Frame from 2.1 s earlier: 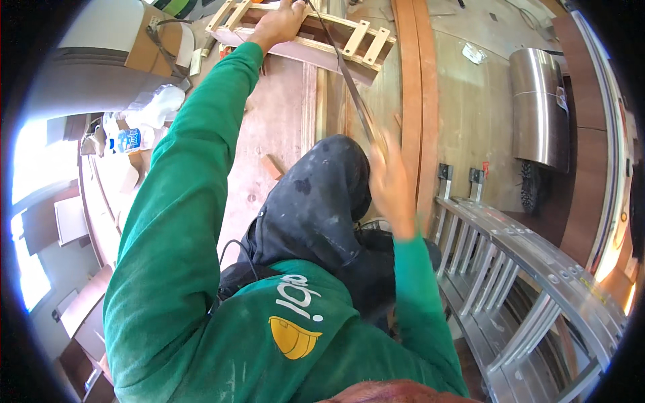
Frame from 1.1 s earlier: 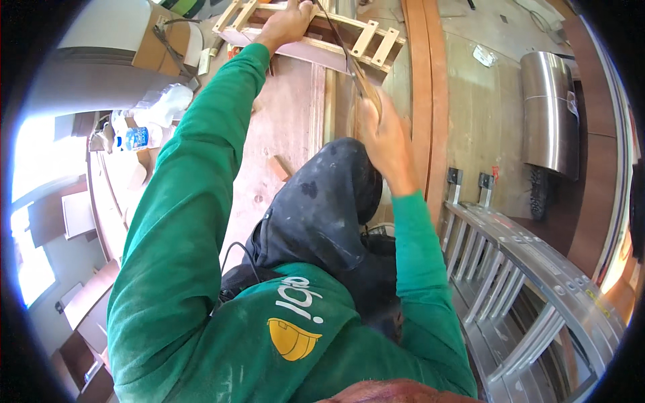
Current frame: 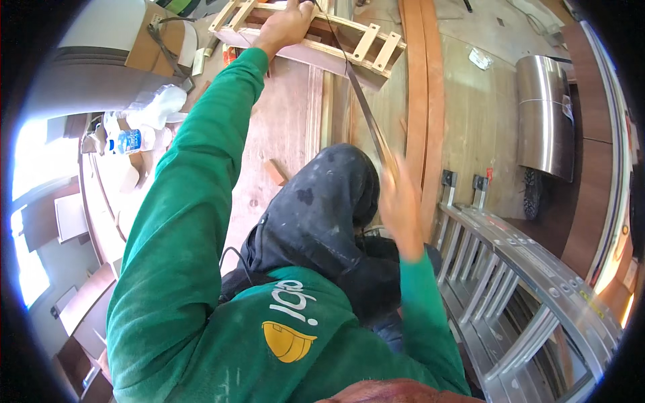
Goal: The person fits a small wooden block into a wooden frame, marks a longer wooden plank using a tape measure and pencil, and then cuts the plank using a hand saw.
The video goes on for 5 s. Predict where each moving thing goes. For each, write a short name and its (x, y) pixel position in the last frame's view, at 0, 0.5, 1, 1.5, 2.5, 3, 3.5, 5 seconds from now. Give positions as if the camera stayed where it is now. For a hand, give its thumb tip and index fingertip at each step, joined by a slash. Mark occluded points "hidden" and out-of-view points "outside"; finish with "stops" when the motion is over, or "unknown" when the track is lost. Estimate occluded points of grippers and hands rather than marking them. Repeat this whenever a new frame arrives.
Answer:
hand saw with wooden handle: (366, 109) (376, 147) (377, 151) (364, 116) (344, 56) (357, 83) (375, 139) (358, 101)
right hand: (382, 171)/(392, 152) (394, 217)/(403, 193) (394, 216)/(401, 195) (386, 179)/(396, 156) (362, 106)/(370, 92) (375, 138)/(383, 121) (387, 189)/(397, 168) (377, 161)/(385, 140)

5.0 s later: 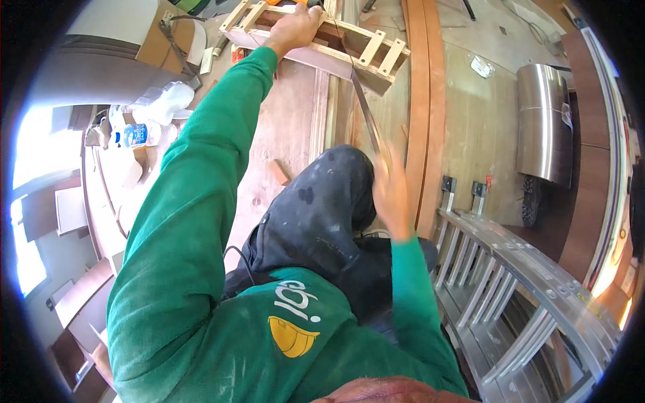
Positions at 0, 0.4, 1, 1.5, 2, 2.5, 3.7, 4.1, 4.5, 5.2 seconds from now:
hand saw with wooden handle: (364, 106) (358, 75) (359, 73) (361, 93) (374, 140) (382, 157) (378, 154) (383, 168) (384, 165) (382, 173)
right hand: (380, 165)/(388, 144) (372, 125)/(379, 110) (371, 125)/(379, 112) (374, 141)/(382, 125) (384, 192)/(394, 171) (386, 218)/(398, 195) (385, 203)/(397, 183) (390, 225)/(403, 204) (390, 226)/(405, 203) (392, 231)/(404, 213)

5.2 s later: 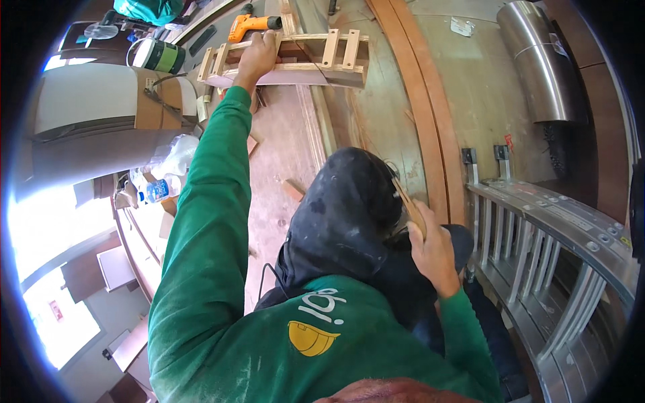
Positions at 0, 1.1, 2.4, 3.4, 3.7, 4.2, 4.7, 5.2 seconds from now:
hand saw with wooden handle: (383, 163) (438, 213) (469, 198) (458, 109) (459, 105) (239, 125) (217, 142) (206, 149)
left hand: (279, 49)/(271, 32) (277, 30)/(276, 22) (307, 69)/(310, 63) (298, 132)/(289, 112) (303, 128)/(294, 108) (192, 127)/(233, 108) (215, 138)/(215, 131) (206, 109)/(199, 101)
right hand: (409, 219)/(417, 197) (460, 305)/(466, 285) (461, 280)/(459, 260) (468, 158)/(458, 156) (446, 180)/(460, 172) (300, 213)/(293, 214) (251, 159)/(266, 128) (273, 65)/(323, 49)

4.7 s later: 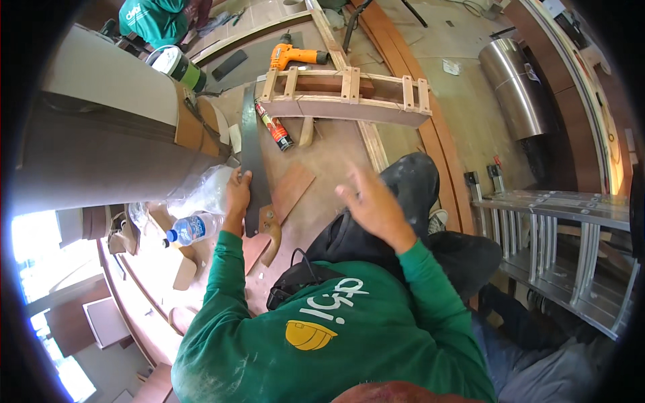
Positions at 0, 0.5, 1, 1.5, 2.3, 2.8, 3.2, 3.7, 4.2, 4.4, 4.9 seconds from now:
wooden miter box frame: (345, 97) (345, 94) (344, 95) (344, 95) (347, 93) (348, 93) (349, 92) (349, 91) (373, 99) (369, 99) (344, 96)
short reddish-brown wooden plank: (314, 85) (314, 85) (314, 85) (314, 85) (314, 85) (313, 85) (305, 88) (267, 88) (272, 99) (254, 114) (238, 190)
left hand: (249, 173)/(244, 166) (260, 135)/(243, 127) (257, 76)/(276, 83) (255, 74)/(277, 89) (277, 65)/(290, 85) (279, 65)/(290, 84) (263, 86)/(271, 85) (242, 91)/(238, 89) (245, 107)/(239, 105) (231, 121)/(223, 120) (214, 218)/(218, 218)
right hand: (341, 189)/(352, 159) (345, 99)/(380, 91) (347, 118)/(368, 102) (365, 123)/(369, 112) (362, 118)/(368, 114) (361, 119)/(376, 103) (359, 112)/(360, 99) (364, 112)/(366, 106) (383, 117)/(384, 110) (385, 116)/(385, 109) (362, 107)/(364, 100)

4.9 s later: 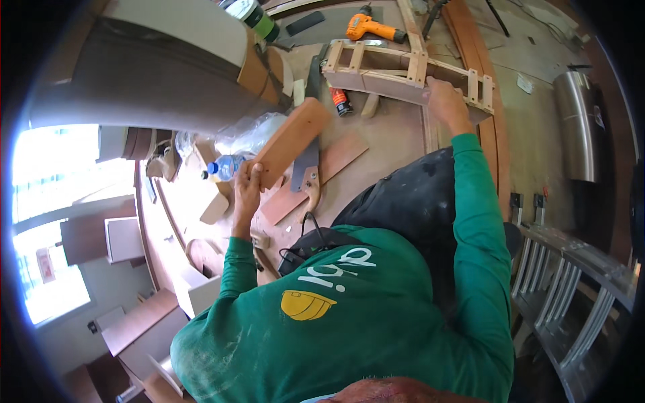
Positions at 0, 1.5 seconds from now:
wooden miter box frame: (411, 77) (514, 184)
short reddish-brown wooden plank: (289, 142) (522, 224)
left hand: (259, 164)/(262, 165) (520, 311)/(554, 256)
right hand: (428, 94)/(431, 88) (537, 234)/(536, 226)

